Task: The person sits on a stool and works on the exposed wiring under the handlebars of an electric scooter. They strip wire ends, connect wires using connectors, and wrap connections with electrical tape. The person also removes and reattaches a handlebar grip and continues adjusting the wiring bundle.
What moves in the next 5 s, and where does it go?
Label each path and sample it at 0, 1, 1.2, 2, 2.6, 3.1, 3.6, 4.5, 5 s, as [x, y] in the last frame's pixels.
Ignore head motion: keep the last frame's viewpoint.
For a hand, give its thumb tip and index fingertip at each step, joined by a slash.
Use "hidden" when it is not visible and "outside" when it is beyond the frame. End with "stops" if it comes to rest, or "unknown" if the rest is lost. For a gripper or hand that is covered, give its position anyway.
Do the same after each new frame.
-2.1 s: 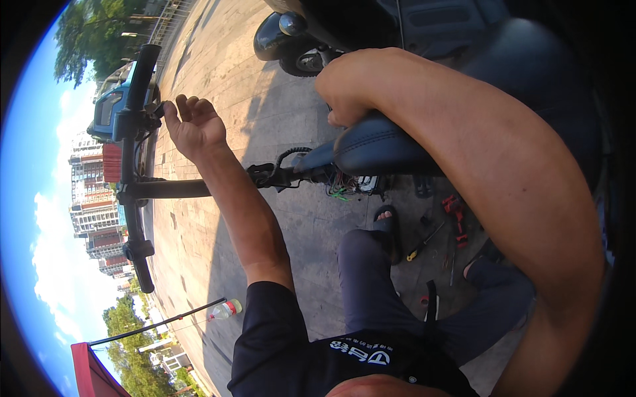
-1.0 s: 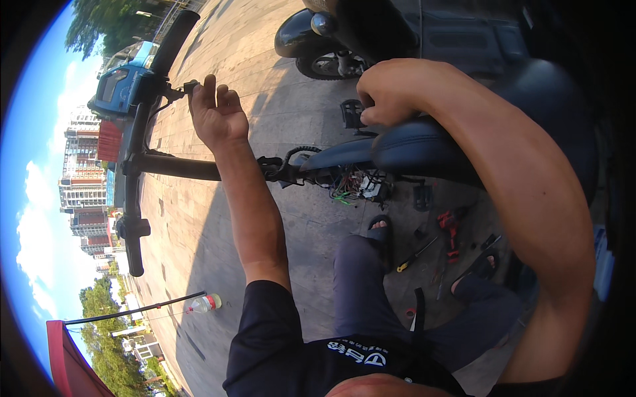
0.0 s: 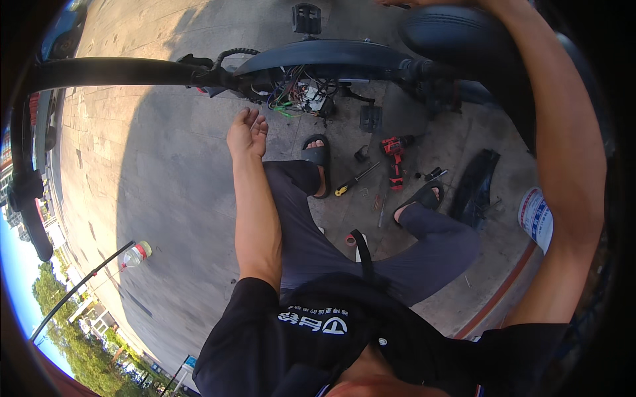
left hand: [243, 109]/[248, 108] [266, 92]/[266, 89] [263, 88]/[263, 88] [275, 88]/[276, 86] [271, 88]/[272, 86] [269, 88]/[271, 87] [273, 91]/[274, 88] [270, 92]/[272, 87] [274, 86]/[275, 86]
right hand: outside [392, 1]/outside [389, 2]/outside outside outside outside outside outside outside

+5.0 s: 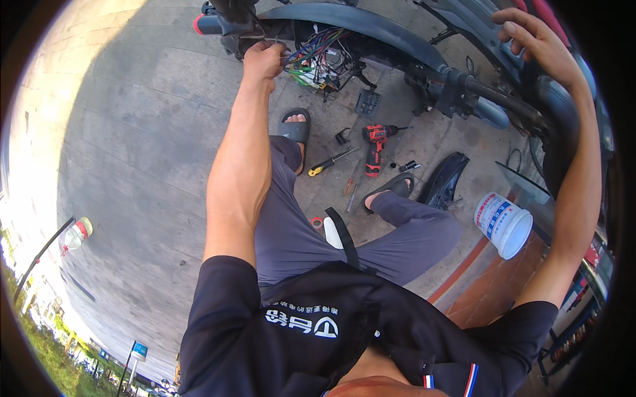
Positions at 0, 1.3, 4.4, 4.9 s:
left hand: [283, 46]/[282, 47] [309, 27]/[304, 23] [306, 72]/[302, 62] [286, 69]/[280, 56]

